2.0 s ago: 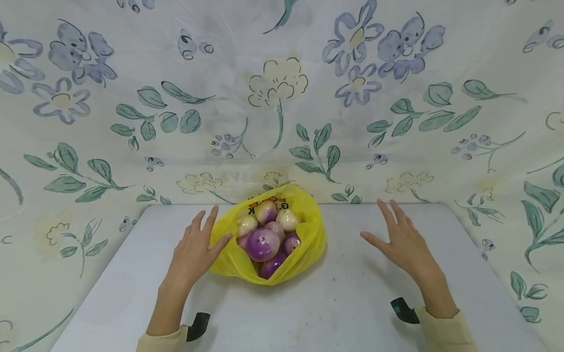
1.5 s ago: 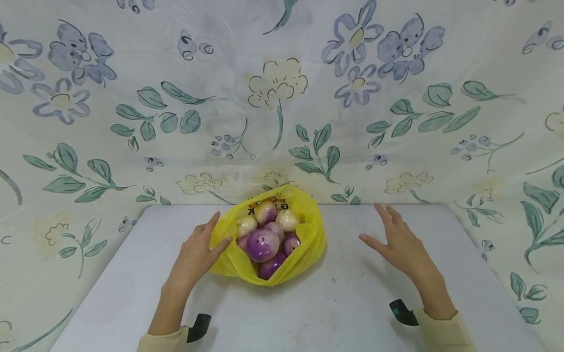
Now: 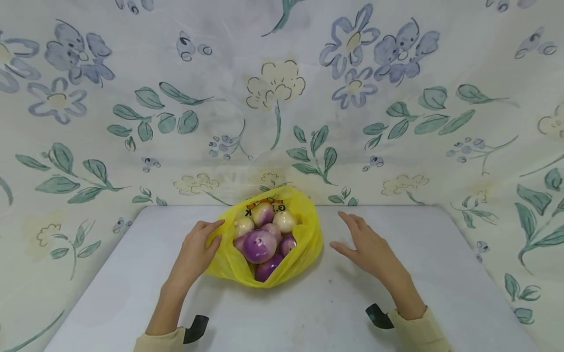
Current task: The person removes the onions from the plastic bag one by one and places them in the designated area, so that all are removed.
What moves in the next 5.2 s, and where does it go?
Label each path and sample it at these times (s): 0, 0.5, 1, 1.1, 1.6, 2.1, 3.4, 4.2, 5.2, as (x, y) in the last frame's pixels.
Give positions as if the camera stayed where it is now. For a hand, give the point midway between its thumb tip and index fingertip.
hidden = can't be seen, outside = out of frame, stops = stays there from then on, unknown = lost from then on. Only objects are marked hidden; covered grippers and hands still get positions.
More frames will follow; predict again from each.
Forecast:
purple onion: (260, 246) (260, 246) (260, 246) (260, 246) (260, 246) (260, 246) (260, 249) (265, 246) (295, 220)
right hand: (320, 228) (299, 227) (280, 230) (277, 230) (260, 232) (251, 240) (247, 248) (250, 246) (282, 221)

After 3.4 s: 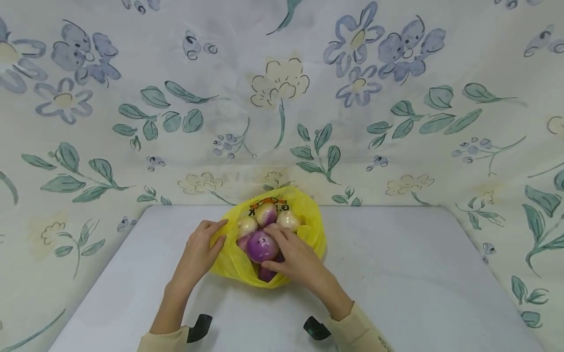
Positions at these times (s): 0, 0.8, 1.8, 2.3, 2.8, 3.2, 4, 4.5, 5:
purple onion: (263, 246) (267, 244) (298, 218) (317, 212) (331, 210) (337, 211) (339, 215) (339, 221) (340, 221)
right hand: (250, 245) (253, 244) (285, 219) (303, 213) (316, 211) (322, 211) (325, 214) (324, 220) (326, 221)

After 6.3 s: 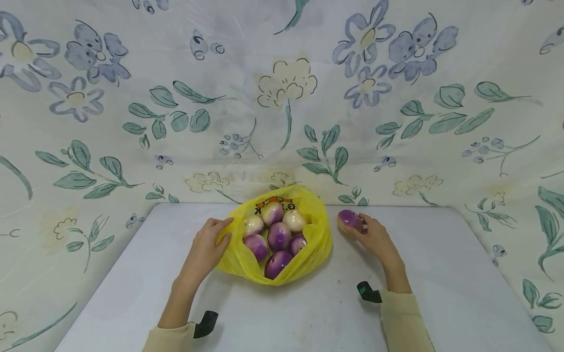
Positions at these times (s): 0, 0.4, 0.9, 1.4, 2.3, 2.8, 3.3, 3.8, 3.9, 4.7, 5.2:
right hand: (338, 220) (338, 221) (338, 220) (337, 214) (319, 213) (308, 217) (288, 227) (278, 231) (279, 231) (279, 235) (282, 241)

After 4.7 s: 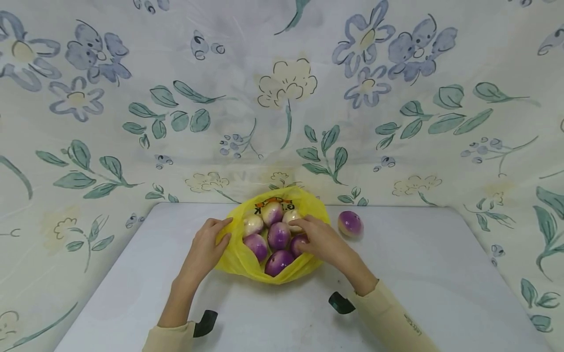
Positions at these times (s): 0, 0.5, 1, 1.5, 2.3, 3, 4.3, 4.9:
purple onion: (299, 245) (301, 248) (301, 250) (302, 249) (302, 249) (303, 249) (308, 240) (322, 233)
right hand: (279, 234) (282, 240) (284, 243) (284, 245) (286, 245) (284, 246) (288, 239) (303, 233)

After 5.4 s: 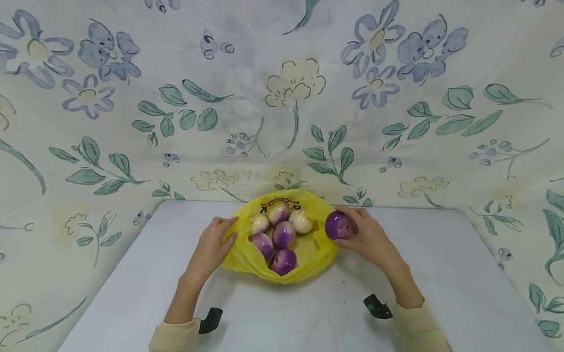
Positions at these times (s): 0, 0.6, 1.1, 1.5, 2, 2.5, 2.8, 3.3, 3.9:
purple onion: (340, 226) (356, 221) (365, 219) (371, 218) (375, 218) (380, 219) (382, 220) (382, 224) (383, 227)
right hand: (320, 225) (336, 219) (346, 217) (351, 216) (356, 215) (362, 216) (363, 217) (364, 220) (365, 223)

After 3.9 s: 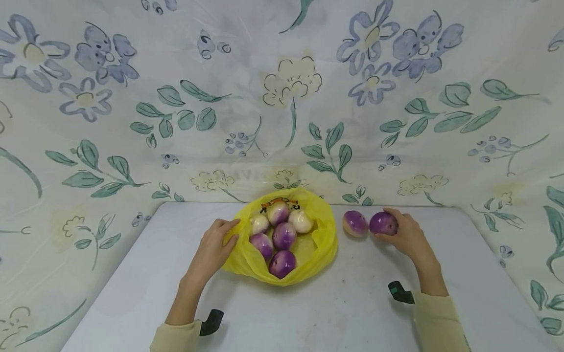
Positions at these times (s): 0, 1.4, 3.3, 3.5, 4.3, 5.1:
right hand: (365, 221) (366, 222) (366, 217) (366, 216) (360, 216) (344, 219)

